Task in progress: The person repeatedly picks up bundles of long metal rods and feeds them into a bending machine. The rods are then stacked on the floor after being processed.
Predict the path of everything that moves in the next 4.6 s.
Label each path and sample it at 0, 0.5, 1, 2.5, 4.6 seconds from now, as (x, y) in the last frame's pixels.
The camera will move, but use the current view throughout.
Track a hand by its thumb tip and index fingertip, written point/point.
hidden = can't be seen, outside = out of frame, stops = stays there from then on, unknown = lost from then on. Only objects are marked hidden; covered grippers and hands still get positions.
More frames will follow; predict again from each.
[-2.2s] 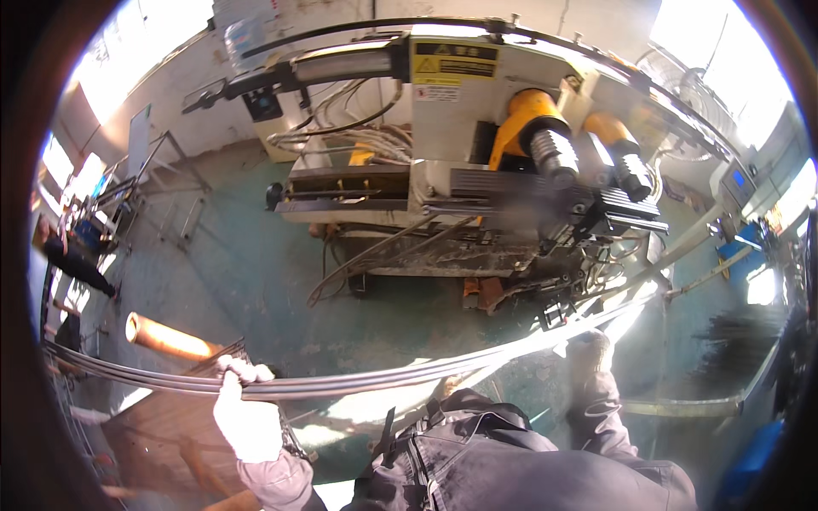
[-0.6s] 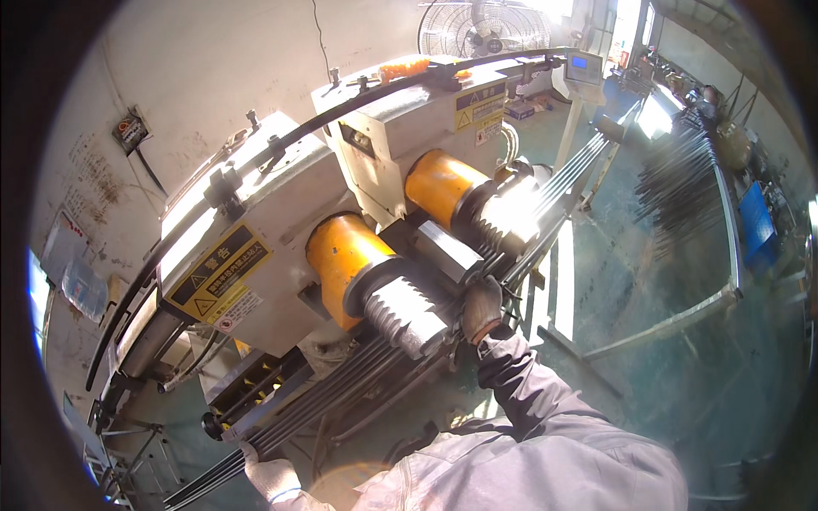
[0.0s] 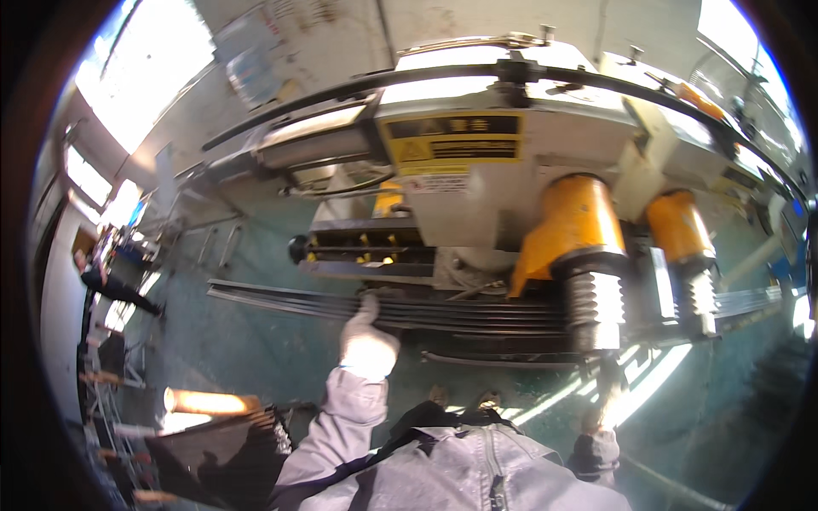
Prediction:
bundle of long metal rods: (537, 317) (478, 313) (429, 314) (510, 313) (515, 261)
left hand: (366, 296)/(384, 292) (280, 290)/(291, 283) (212, 283)/(220, 274) (388, 323)/(392, 308) (601, 54)/(606, 53)
right hand: (614, 371)/(610, 362) (545, 397)/(537, 409) (512, 443)/(509, 450) (583, 391)/(583, 392) (646, 275)/(650, 261)

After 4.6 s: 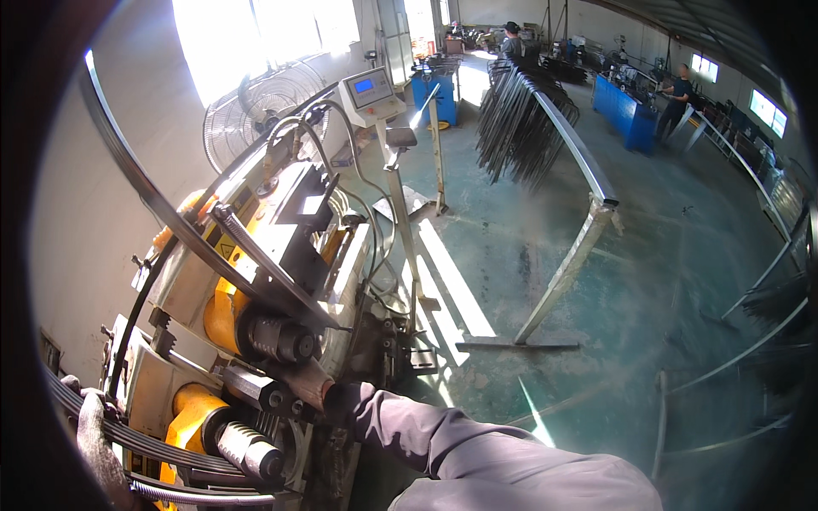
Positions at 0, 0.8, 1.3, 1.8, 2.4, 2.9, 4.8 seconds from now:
bundle of long metal rods: (230, 470) (201, 457) (233, 471) (232, 472) (233, 479) (237, 482) hidden
right hand: (264, 366)/(262, 351) (264, 367)/(261, 355) (275, 374)/(269, 366) (284, 378)/(281, 376) (285, 388)/(286, 374) (288, 387)/(287, 374) (539, 276)/(533, 268)

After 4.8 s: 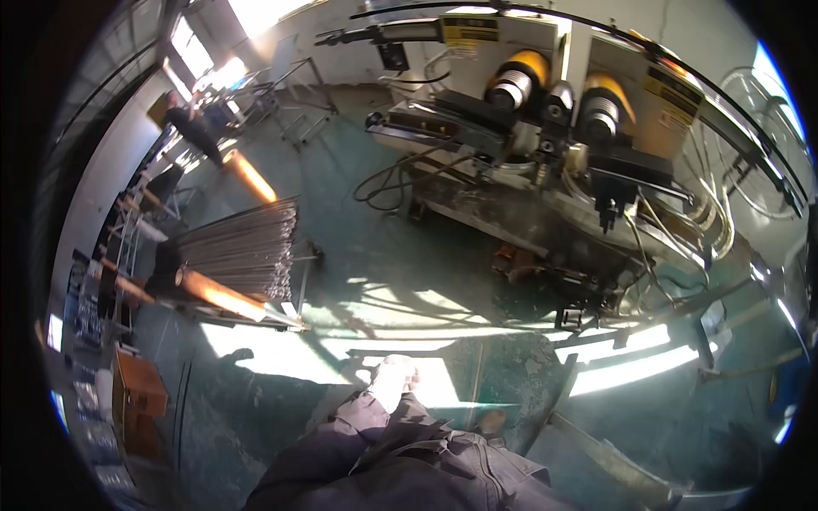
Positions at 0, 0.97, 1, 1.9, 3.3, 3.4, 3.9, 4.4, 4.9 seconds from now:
bundle of long metal rods: hidden hidden hidden (247, 291) (405, 244) (419, 228) (493, 181) (512, 166) (495, 157)
left hand: (402, 359)/(409, 362) (275, 369)/(278, 369) (277, 368)/(281, 368) (252, 303)/(254, 306) (293, 159)/(297, 157) (308, 143)/(315, 141) (335, 102)/(339, 104) (399, 99)/(408, 103) (387, 95)/(397, 96)
right hand: (619, 433)/(629, 429) (289, 276)/(293, 266) (284, 275)/(287, 265) (262, 276)/(270, 275) (493, 252)/(504, 238) (495, 234)/(504, 222) (574, 168)/(572, 165) (583, 150)/(573, 151) (581, 154)/(566, 158)

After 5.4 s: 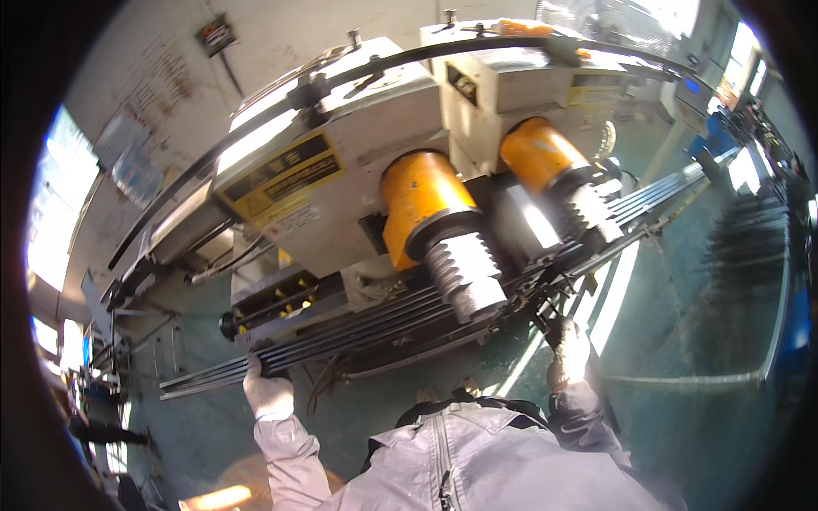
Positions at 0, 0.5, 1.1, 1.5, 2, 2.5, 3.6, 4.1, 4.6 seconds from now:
bundle of long metal rods: (422, 310) (420, 304) (310, 350) (334, 344) (439, 316) (439, 316) (493, 268) (509, 274) (424, 285)
left hand: (244, 352)/(253, 341) (294, 347)/(305, 337) (168, 387)/(170, 380) (165, 392)/(170, 380) (235, 405)/(243, 387) (308, 372)/(310, 361) (203, 356)/(214, 353) (127, 249)/(132, 230) (299, 68)/(297, 64)
right hand: (569, 319)/(556, 321) (524, 332)/(524, 337) (522, 419)/(526, 424) (505, 408)/(511, 417) (512, 357)/(514, 360) (526, 348)/(527, 352) (559, 247)/(543, 240) (539, 230)/(533, 222) (543, 230)/(534, 224)

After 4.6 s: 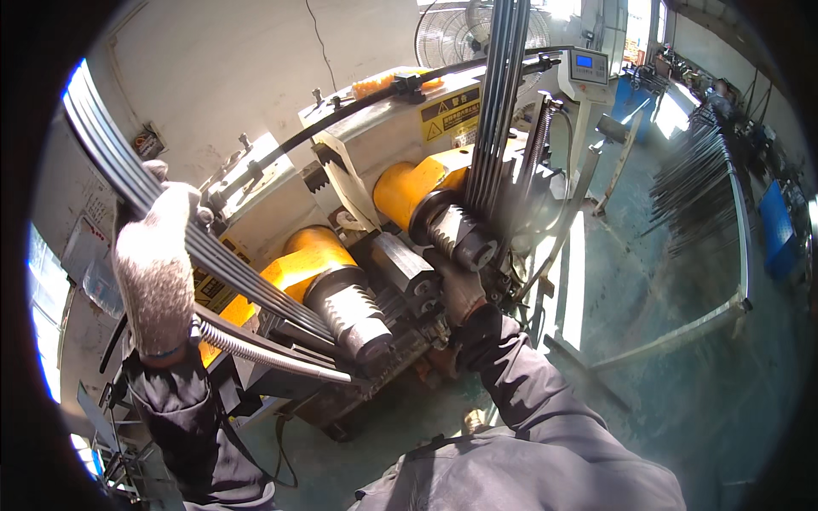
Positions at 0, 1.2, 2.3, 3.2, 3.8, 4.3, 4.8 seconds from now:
bundle of long metal rods: (326, 337) (330, 345) (397, 321) (398, 311) (580, 374) (751, 318) hidden
left hand: (183, 208)/(184, 203) (203, 188)/(215, 175) (179, 194)/(197, 191) (169, 195)/(167, 186) (243, 500)/(240, 475) (561, 446)/(574, 450) (617, 413)/(609, 406)
right hand: (434, 260)/(428, 257) (430, 261)/(428, 252) (432, 266)/(425, 267) (427, 276)/(423, 268) (561, 335)/(559, 335) (759, 295)/(760, 292) (718, 241)/(719, 235)

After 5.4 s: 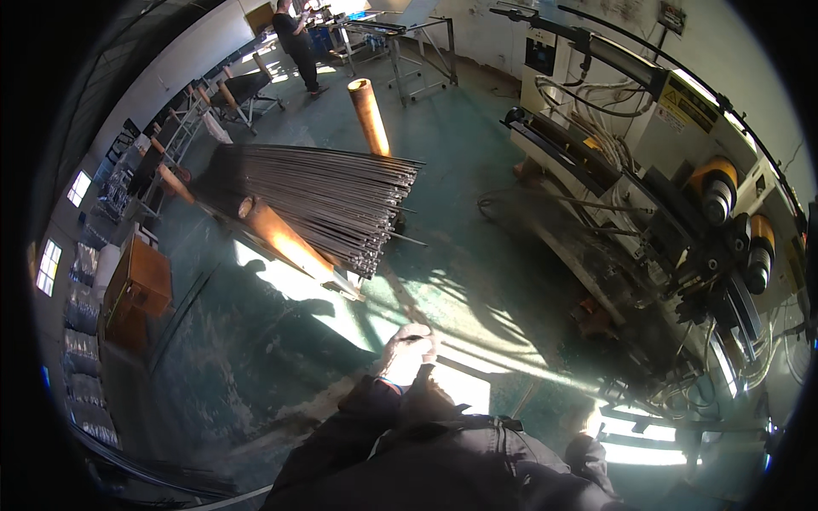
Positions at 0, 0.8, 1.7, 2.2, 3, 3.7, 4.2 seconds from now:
bundle of long metal rods: hidden hidden (320, 194) (322, 198) (345, 224) (499, 219) (642, 211)
left hand: (426, 343)/(426, 331) (262, 203)/(253, 203) (259, 201)/(249, 196) (261, 202)/(252, 198) (326, 218)/(335, 218) (419, 111)/(426, 111) (511, 62)/(518, 65)
right hand: (572, 409)/(580, 401) (384, 215)/(384, 202) (383, 213)/(387, 206) (375, 220)/(386, 217) (518, 323)/(538, 319) (653, 369)/(662, 363) (697, 320)/(701, 314)

